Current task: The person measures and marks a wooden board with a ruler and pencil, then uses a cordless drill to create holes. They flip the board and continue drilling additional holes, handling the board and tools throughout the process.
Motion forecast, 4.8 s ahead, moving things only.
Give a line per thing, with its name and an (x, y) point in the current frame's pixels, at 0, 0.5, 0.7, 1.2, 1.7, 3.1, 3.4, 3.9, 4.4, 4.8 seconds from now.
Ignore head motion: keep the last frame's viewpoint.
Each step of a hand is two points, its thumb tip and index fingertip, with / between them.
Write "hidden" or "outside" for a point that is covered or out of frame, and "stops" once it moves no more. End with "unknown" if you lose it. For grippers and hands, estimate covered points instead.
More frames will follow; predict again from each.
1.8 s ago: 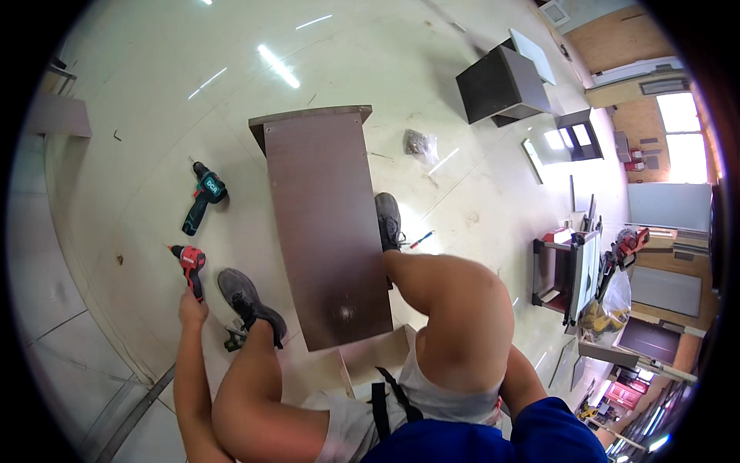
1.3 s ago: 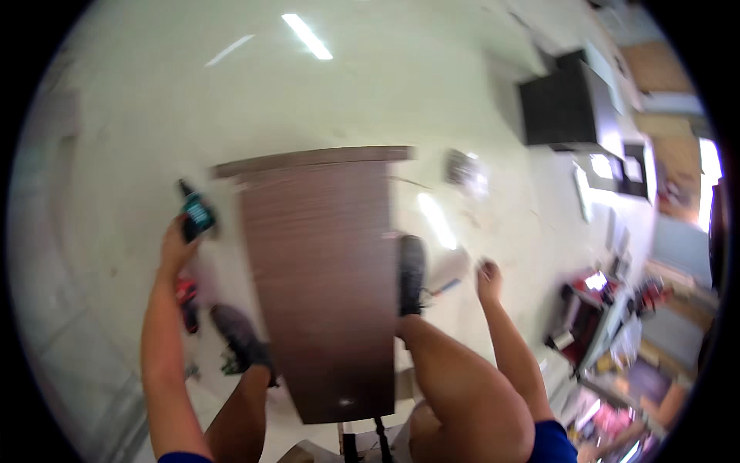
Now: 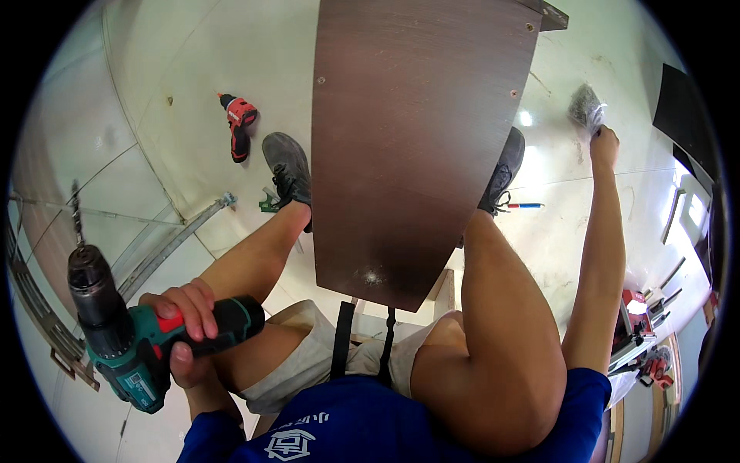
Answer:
teal cordless drill: (136, 347) (238, 378) (292, 390) (310, 389) (303, 387) (336, 377) (351, 374) (352, 374) (339, 369) (332, 365)
dark brown wooden board assembly: (410, 139) (410, 139) (410, 139) (410, 139) (410, 139) (410, 139) (410, 139) (410, 139) (410, 139) (376, 186)
left hand: (186, 352)/(168, 309) (284, 376)/(279, 358) (309, 383)/(309, 367) (311, 378)/(317, 361) (302, 374)/(310, 361) (321, 379)/(322, 349) (330, 374)/(330, 349) (331, 377)/(329, 349) (348, 376)/(330, 324) (322, 367)/(330, 358)
right hand: (597, 132)/(597, 130) (566, 164)/(571, 166) (419, 296)/(420, 288) (383, 324)/(382, 318) (371, 315)/(369, 308) (383, 288)/(374, 286) (384, 282)/(380, 284) (424, 259)/(410, 251) (515, 228)/(523, 202) (440, 226)/(436, 187)

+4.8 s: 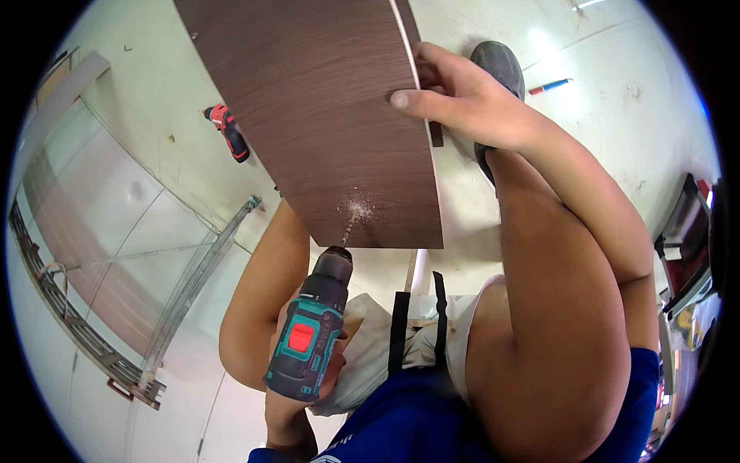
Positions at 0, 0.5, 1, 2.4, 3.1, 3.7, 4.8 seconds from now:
teal cordless drill: (309, 336) (311, 338) (308, 337) (312, 323) (316, 315) (312, 318) (318, 311)
dark brown wooden board assembly: (330, 104) (317, 103) (321, 107) (325, 118) (329, 120) (330, 120) (297, 73)
left hand: (330, 345)/(337, 333) (335, 343)/(341, 332) (337, 345)/(339, 336) (350, 336)/(353, 328) (355, 326)/(354, 318) stops
right hand: (396, 97)/(394, 71) (386, 98)/(386, 93) (388, 100)/(376, 91) (381, 95)/(367, 89) (386, 96)/(368, 90) (384, 94)/(377, 99) (390, 107)/(376, 102)

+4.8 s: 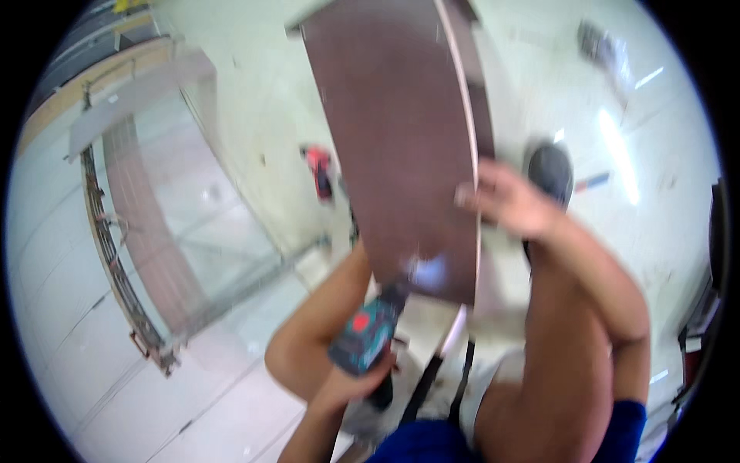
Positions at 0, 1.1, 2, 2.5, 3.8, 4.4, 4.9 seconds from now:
teal cordless drill: (368, 333) (226, 294) (220, 292) (226, 302) (224, 313) (222, 338) (225, 327)
dark brown wooden board assembly: (399, 145) (441, 121) (402, 162) (416, 325) (308, 361) (321, 332) (356, 311)
left hand: (395, 353)/(396, 344) (242, 312)/(255, 286) (230, 304)/(230, 284) (234, 309)/(225, 292) (224, 322)/(219, 308) (225, 342)/(226, 322) (221, 333)/(224, 310)
right hand: (463, 191)/(454, 182) outside outside (534, 393)/(563, 369) (331, 409)/(307, 392) (343, 378)/(328, 343) (355, 400)/(356, 361)

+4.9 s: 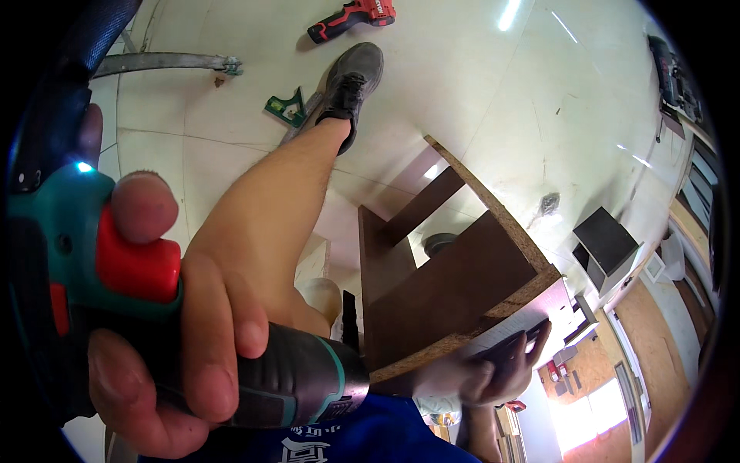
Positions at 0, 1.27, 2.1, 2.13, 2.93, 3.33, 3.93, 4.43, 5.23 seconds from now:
teal cordless drill: (98, 272) (123, 334) (264, 361) (277, 351) (561, 160) (565, 150) (585, 144) (592, 168) (578, 163)
dark brown wooden board assembly: (457, 278) (557, 249) (543, 190) (536, 191) (493, 221) (499, 233) (506, 230) (508, 222) (493, 205)
left hand: (80, 323)/(96, 153) (250, 346)/(204, 208) (400, 313)/(408, 243) (400, 310)/(411, 247) (539, 188)/(546, 176) (542, 178)/(545, 164) (559, 177)/(554, 159) (566, 201)/(561, 183) (556, 199)/(552, 175)
right hand: (502, 365)/(535, 329) (571, 279)/(552, 264) (503, 257)/(490, 257) (498, 257)/(485, 257) (460, 244)/(453, 231) (463, 244)/(454, 230) (510, 242)/(505, 224) (518, 202)/(508, 175) (517, 164)/(494, 150)

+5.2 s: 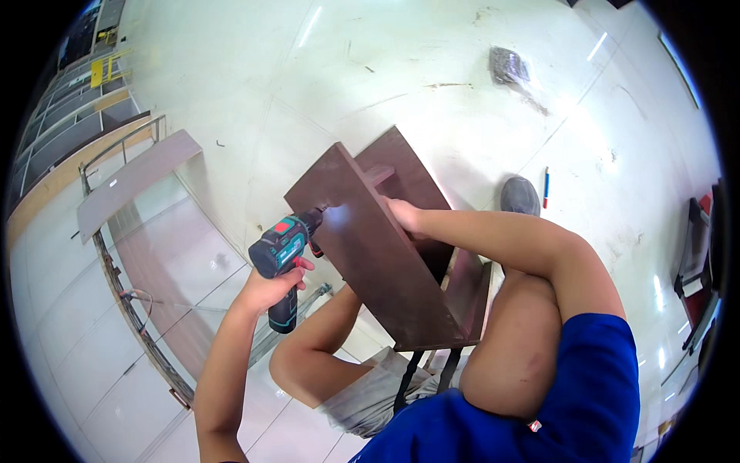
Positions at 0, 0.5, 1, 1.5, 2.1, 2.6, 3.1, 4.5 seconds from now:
teal cordless drill: (282, 249) (283, 243) (290, 234) (285, 224) (280, 223) (234, 303) (210, 314) (226, 326)
dark brown wooden board assembly: (387, 249) (378, 258) (374, 268) (374, 272) (370, 276) (369, 268) (445, 212) (434, 259)
left hand: (302, 274)/(305, 255) (300, 269)/(304, 257) (301, 260)/(301, 250) (295, 258)/(298, 240) (294, 257)/(300, 238) (242, 308)/(243, 303) (208, 316)/(207, 312) (205, 322)/(205, 313)
right hand: (372, 198)/(362, 216) (349, 271)/(352, 266) (347, 259)/(351, 253) (349, 253)/(351, 248) (352, 249)/(354, 243) (354, 227)/(355, 222) (423, 138)/(444, 142) (498, 268)/(479, 283)

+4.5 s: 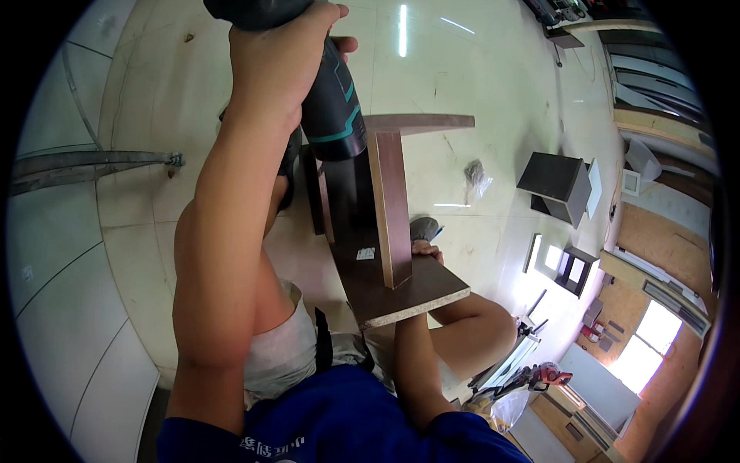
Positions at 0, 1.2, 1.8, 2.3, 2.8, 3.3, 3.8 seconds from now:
teal cordless drill: (306, 52) outside (259, 88) (239, 19) (254, 35) (265, 59) (332, 41)
dark brown wooden board assembly: (387, 220) (430, 260) (416, 196) (392, 192) (381, 198) (328, 189) (318, 180)
left hand: (335, 6)/(329, 1) outside outside outside (302, 51)/(292, 47) (296, 85)/(280, 73) (351, 74)/(337, 47)
right hand: (438, 253)/(423, 255) (436, 138)/(408, 138) (477, 142)/(448, 147) (430, 211)/(428, 188) (403, 242)/(395, 227) (350, 245)/(342, 232) (343, 246)/(333, 235)

